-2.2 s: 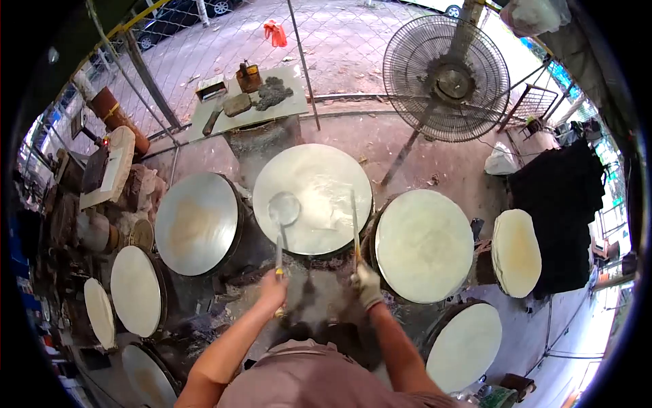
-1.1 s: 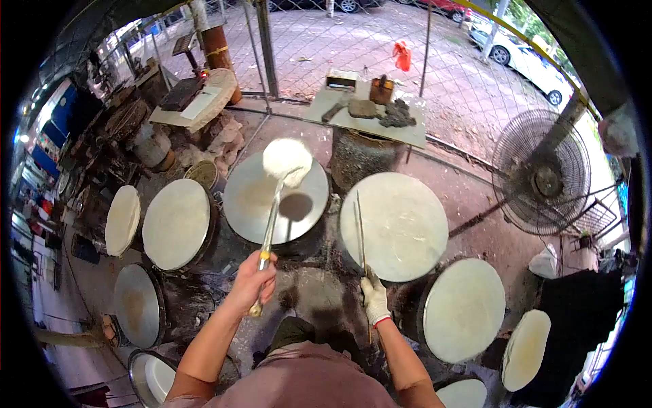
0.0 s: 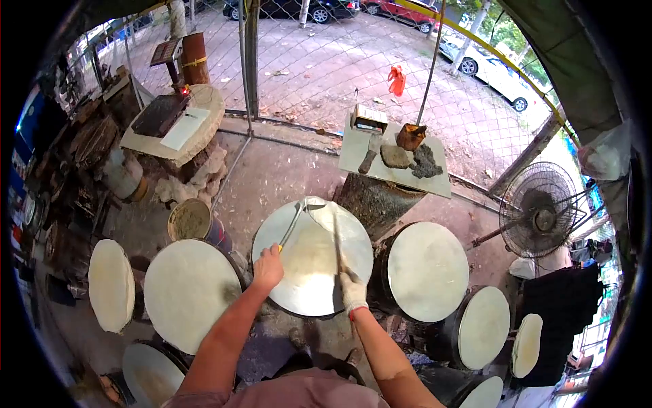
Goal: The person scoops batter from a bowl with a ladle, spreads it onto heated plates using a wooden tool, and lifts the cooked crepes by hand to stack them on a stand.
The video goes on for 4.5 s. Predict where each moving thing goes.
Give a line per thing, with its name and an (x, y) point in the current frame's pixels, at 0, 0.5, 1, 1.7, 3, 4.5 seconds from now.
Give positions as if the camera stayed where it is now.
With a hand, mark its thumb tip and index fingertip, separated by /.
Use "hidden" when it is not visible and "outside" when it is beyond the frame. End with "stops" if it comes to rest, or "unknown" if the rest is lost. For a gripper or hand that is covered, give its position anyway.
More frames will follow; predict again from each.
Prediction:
long-handled metal ladle: (290, 228) (271, 239) (251, 260) (234, 268) (244, 349) (203, 407)
long flat wooden spreader: (339, 255) (325, 251) (332, 247) (326, 240) (350, 245) (311, 340)
left hand: (276, 262)/(276, 249) (245, 270)/(252, 254) (227, 296)/(233, 278) (256, 323)/(248, 310) (290, 374)/(283, 370) outside
right hand: (344, 275)/(343, 271) (330, 270)/(332, 264) (344, 266)/(344, 261) (339, 252)/(336, 253) (351, 249)/(346, 250) (307, 347)/(309, 343)

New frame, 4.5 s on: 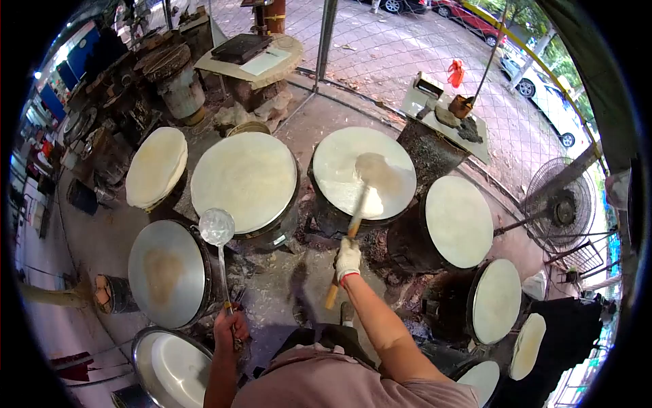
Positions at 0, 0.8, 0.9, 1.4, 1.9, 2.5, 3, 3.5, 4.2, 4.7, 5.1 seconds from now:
long-handled metal ladle: (221, 263) (351, 231) (366, 227) (361, 214) (338, 213) (344, 211) (356, 209) (363, 218) (382, 192) (350, 239) (257, 299)
long flat wooden spreader: (349, 237) (406, 218) (417, 202) (422, 175) (400, 181) (398, 184) (400, 183) (407, 171) (416, 201) (392, 207) (258, 331)
left hand: (235, 313)/(237, 305) (363, 282)/(362, 272) (377, 280)/(376, 270) (373, 265)/(371, 256) (345, 264)/(343, 254) (345, 260)/(347, 251) (361, 254)/(360, 245) (370, 250)/(369, 249) (388, 227)/(386, 226) (366, 267)/(368, 277) (283, 320)/(292, 324)
right hand: (345, 240)/(345, 242) (413, 241)/(412, 240) (424, 221)/(423, 223) (427, 189)/(426, 188) (409, 197)/(407, 194) (403, 200)/(399, 200) (409, 196)/(408, 192) (418, 182)/(415, 180) (423, 220)/(417, 216) (400, 220)/(395, 215) (300, 317)/(279, 302)

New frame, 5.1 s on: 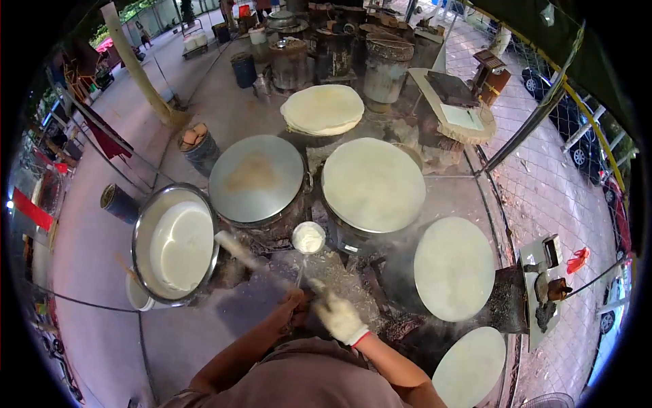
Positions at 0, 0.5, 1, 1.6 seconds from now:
long-handled metal ladle: (304, 263) (209, 219) (189, 215) (184, 204)
long flat wooden spreader: (280, 280) (203, 256) (190, 250) (191, 234)
large round pale crepe: (373, 186) (373, 186) (376, 181) (391, 118)
left hand: (301, 294)/(303, 304) (206, 246)/(209, 253) (186, 241)/(191, 245) (184, 226)/(189, 229)
right hand: (317, 306)/(317, 282) (315, 202)/(331, 181) (337, 188)/(342, 185) (374, 83)/(381, 83)

